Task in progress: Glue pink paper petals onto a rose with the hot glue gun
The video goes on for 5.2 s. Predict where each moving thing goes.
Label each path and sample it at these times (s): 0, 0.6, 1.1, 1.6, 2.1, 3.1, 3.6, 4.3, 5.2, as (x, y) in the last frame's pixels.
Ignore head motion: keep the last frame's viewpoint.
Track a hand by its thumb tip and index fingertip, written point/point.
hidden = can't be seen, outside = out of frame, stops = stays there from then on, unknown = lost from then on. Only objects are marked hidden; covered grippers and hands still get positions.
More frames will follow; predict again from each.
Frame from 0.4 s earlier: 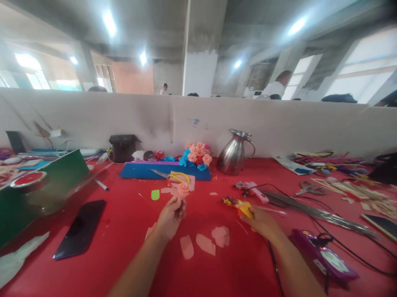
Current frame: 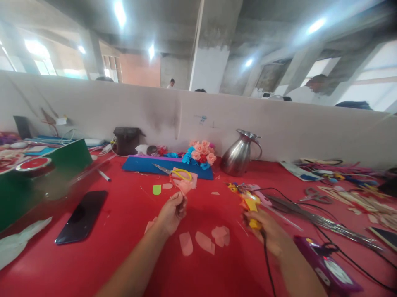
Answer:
pink paper rose: (184, 187) (186, 187) (187, 186) (187, 186) (187, 187) (171, 179) (171, 180) (181, 184) (184, 185)
yellow hot glue gun: (251, 206) (218, 214) (211, 212) (211, 214) (214, 214) (241, 215) (252, 216) stops
left hand: (185, 194)/(183, 199) (186, 195)/(184, 200) (186, 195)/(183, 199) (186, 196)/(182, 198) (186, 195)/(182, 199) (173, 186)/(171, 189) (173, 185)/(170, 189) (183, 195)/(179, 196) (184, 191)/(179, 198)
right hand: (245, 212)/(245, 206) (212, 225)/(210, 219) (206, 222)/(204, 210) (206, 224)/(203, 213) (206, 223)/(203, 217) (228, 209)/(228, 209) (178, 197)/(178, 200) (178, 196)/(180, 199) (191, 191)/(192, 195)

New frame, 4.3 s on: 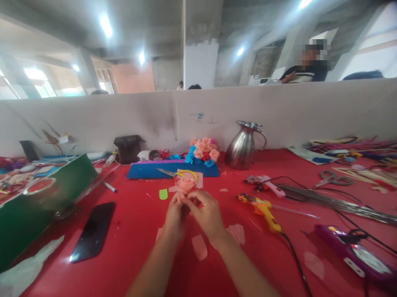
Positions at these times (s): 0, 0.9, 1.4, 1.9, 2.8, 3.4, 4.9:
pink paper rose: (185, 186) (188, 187) (183, 188) (192, 198) (195, 199) (192, 205) (188, 192)
left hand: (189, 197)/(185, 198) (189, 193)/(185, 201) (185, 195)/(182, 201) (190, 205)/(188, 201) (201, 207)/(198, 192) (202, 208)/(201, 195) (195, 201)/(193, 195)
right hand: (184, 199)/(186, 202) (196, 192)/(198, 196) (194, 200)/(191, 190) (191, 205)/(188, 197) (198, 202)/(196, 200) (196, 206)/(191, 202) (195, 200)/(193, 200)

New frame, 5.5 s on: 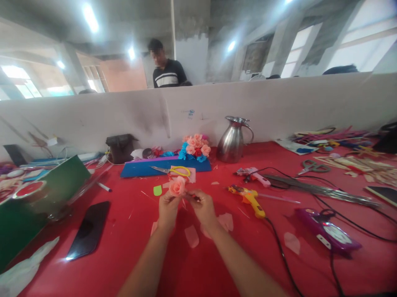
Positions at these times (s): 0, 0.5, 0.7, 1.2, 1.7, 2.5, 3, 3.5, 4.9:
left hand: (184, 193)/(185, 189) (176, 193)/(179, 193) (176, 193)/(178, 190) (180, 190)/(179, 190) (187, 195)/(185, 196) (188, 196)/(188, 198) (184, 195)/(184, 196) (183, 192)/(182, 191) (184, 195)/(183, 192)
right hand: (186, 194)/(183, 194) (191, 188)/(192, 189) (192, 189)/(191, 195) (197, 197)/(194, 201) (189, 193)/(189, 191) (191, 193)/(191, 194) (191, 194)/(192, 198) stops

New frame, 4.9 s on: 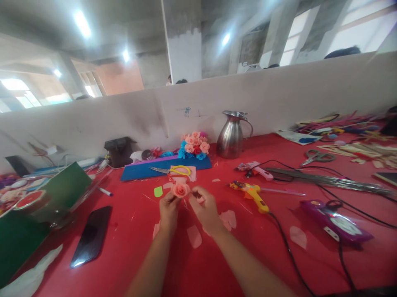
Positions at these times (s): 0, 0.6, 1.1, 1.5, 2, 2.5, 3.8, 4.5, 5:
left hand: (184, 195)/(183, 191) (185, 197)/(186, 192) (186, 196)/(186, 190) (187, 195)/(186, 190) (184, 193)/(183, 193) (184, 197)/(185, 195) (182, 199)/(183, 195) (175, 191)/(174, 188) (175, 192)/(174, 190)
right hand: (191, 194)/(190, 198) (192, 190)/(194, 198) (190, 193)/(192, 200) (190, 191)/(190, 197) (194, 191)/(195, 192) (188, 195)/(186, 194) (189, 200)/(181, 200) (187, 195)/(186, 197) (187, 192)/(188, 198)

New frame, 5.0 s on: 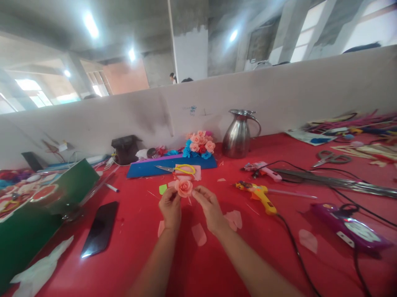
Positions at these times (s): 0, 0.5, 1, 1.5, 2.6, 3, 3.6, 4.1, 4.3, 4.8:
left hand: (180, 191)/(180, 189) (181, 192)/(181, 190) (186, 193)/(185, 190) (188, 196)/(188, 193) (187, 193)/(186, 189) (186, 193)/(184, 189) (187, 193)/(184, 190) (187, 194)/(185, 191) (186, 193)/(183, 190) (183, 191)/(181, 189)
right hand: (193, 191)/(194, 197) (197, 192)/(197, 192) (201, 184)/(201, 191) (200, 186)/(200, 190) (197, 185)/(195, 181) (195, 189)/(196, 181) (197, 188)/(196, 182) (199, 185)/(197, 192) (200, 185)/(198, 187) (192, 192)/(192, 194)

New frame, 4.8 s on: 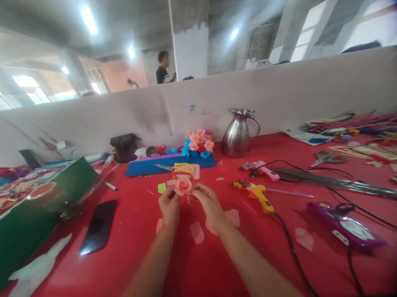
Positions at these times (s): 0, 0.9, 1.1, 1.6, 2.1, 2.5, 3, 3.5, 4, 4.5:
pink paper rose: (183, 186) (180, 187) (182, 188) (189, 193) (186, 191) (182, 186) (176, 184) (180, 181) (186, 192) (188, 190)
left hand: (181, 189)/(180, 188) (182, 190)/(179, 187) (184, 191)/(182, 188) (185, 193)/(185, 190) (185, 192)/(184, 190) (187, 191)/(184, 190) (188, 190)/(184, 191) (187, 190)/(186, 189) (189, 192)/(190, 191) (183, 191)/(185, 189)
right hand: (190, 190)/(191, 192) (187, 195)/(191, 184) (192, 190)/(193, 184) (197, 186)/(197, 191) (195, 187)/(197, 186) (200, 186)/(199, 182) (187, 193)/(187, 194) (187, 193)/(188, 193) (190, 195)/(187, 192) (192, 194)/(190, 190)

